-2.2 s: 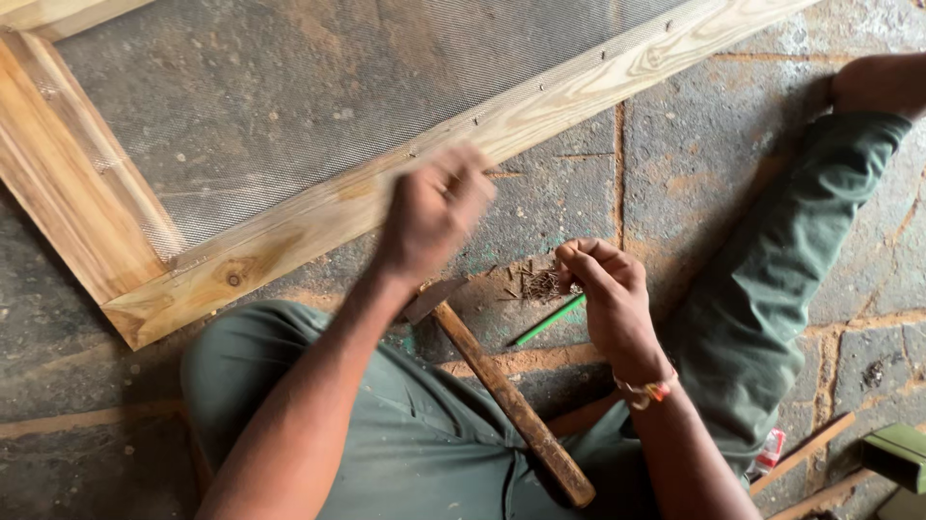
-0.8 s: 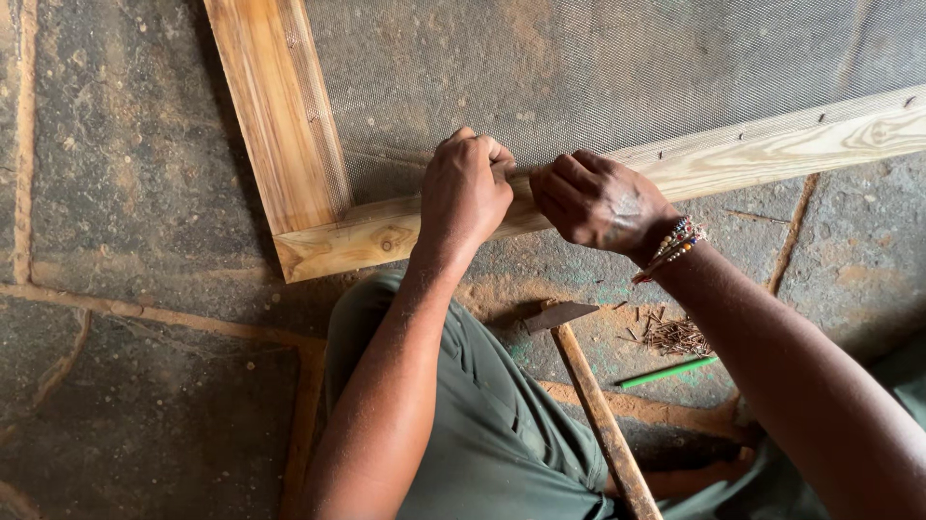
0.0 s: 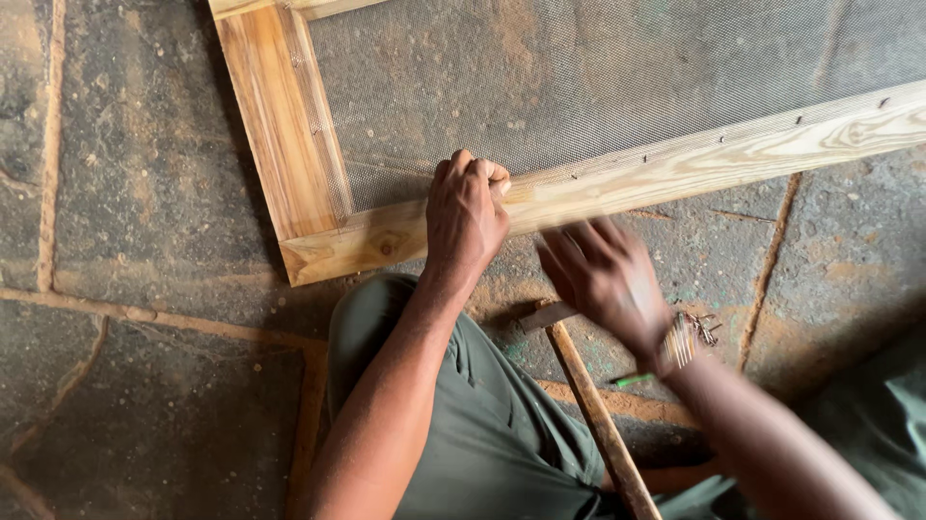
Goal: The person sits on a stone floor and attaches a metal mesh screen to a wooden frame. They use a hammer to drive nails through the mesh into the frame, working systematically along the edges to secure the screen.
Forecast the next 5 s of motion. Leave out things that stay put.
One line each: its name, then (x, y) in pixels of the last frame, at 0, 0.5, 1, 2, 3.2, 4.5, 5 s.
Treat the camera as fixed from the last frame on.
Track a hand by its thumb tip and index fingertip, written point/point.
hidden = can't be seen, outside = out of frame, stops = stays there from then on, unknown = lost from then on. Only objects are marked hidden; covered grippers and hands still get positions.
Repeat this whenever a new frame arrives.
hammer with wooden handle: (587, 396) (609, 344) (602, 238) (613, 226) (597, 162) (618, 252) (597, 310)
left hand: (499, 187)/(498, 185) (512, 185)/(505, 188) (514, 191)/(508, 188) (329, 115)/(273, 101) (334, 121)/(254, 99) (328, 123)/(249, 100) (321, 126)/(240, 105)
right hand: (545, 260)/(547, 236) (605, 371)/(604, 346) (610, 260)/(600, 215) (623, 253)/(618, 206) (636, 185)/(602, 168) (625, 280)/(617, 249) (606, 325)/(602, 288)

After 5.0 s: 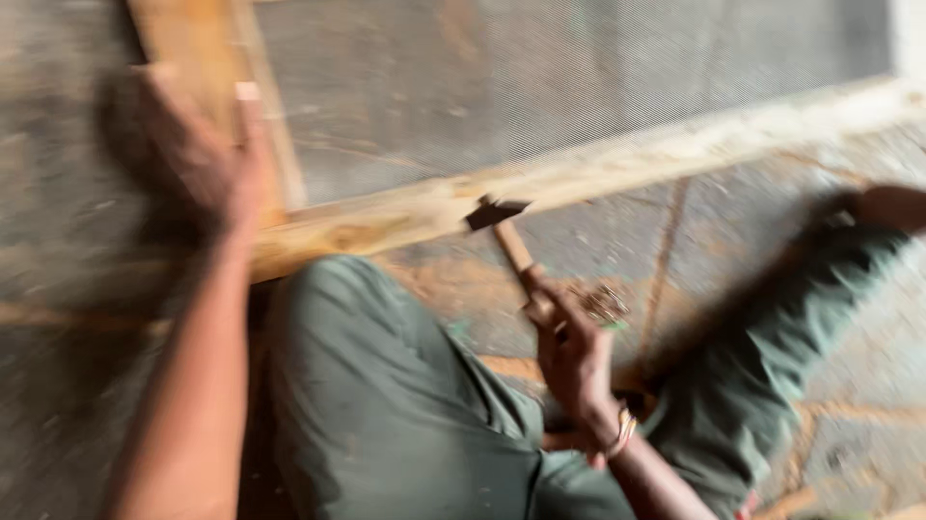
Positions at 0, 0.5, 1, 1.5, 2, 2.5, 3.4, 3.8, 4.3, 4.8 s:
hammer with wooden handle: (532, 286) (520, 380) (520, 380) (520, 380) (520, 380) (520, 380) (520, 380) (520, 380) (519, 332) (464, 231)
small metal nail: hidden hidden hidden (619, 318) (493, 248) (358, 172) (365, 181) stops
left hand: (245, 103)/(144, 70) (225, 90)/(172, 118) (204, 99)/(195, 105) (377, 179)/(373, 175) (421, 238)/(421, 250) (388, 172)/(385, 178) (376, 191)/(380, 192) (384, 186)/(381, 196) (384, 196)/(380, 195) (375, 198)/(377, 205)
right hand: (538, 302)/(535, 268) (625, 324)/(626, 318) (606, 314)/(611, 317) (595, 325)/(596, 318) (449, 267)/(453, 253) (455, 209)/(448, 192) (438, 202)/(424, 189) (447, 273)/(448, 237) (515, 355)/(520, 320) (471, 250)/(460, 207)

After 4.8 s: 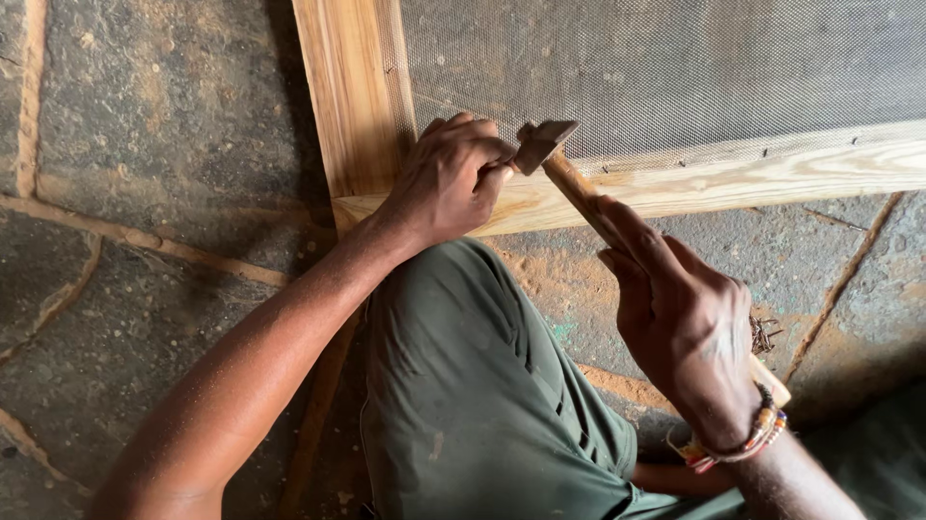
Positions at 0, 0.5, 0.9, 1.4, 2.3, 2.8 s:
hammer with wooden handle: (619, 234) (624, 227) (642, 204) (664, 199) (664, 189) (673, 186)
left hand: (497, 169)/(497, 177) (493, 168)/(500, 176) (381, 57)/outside (389, 46)/outside (398, 48)/outside (399, 50)/outside
right hand: (610, 251)/(610, 200) (620, 240)/(608, 189) (643, 224)/(644, 165) (645, 214)/(618, 165) (642, 195)/(611, 182) (648, 187)/(607, 168)

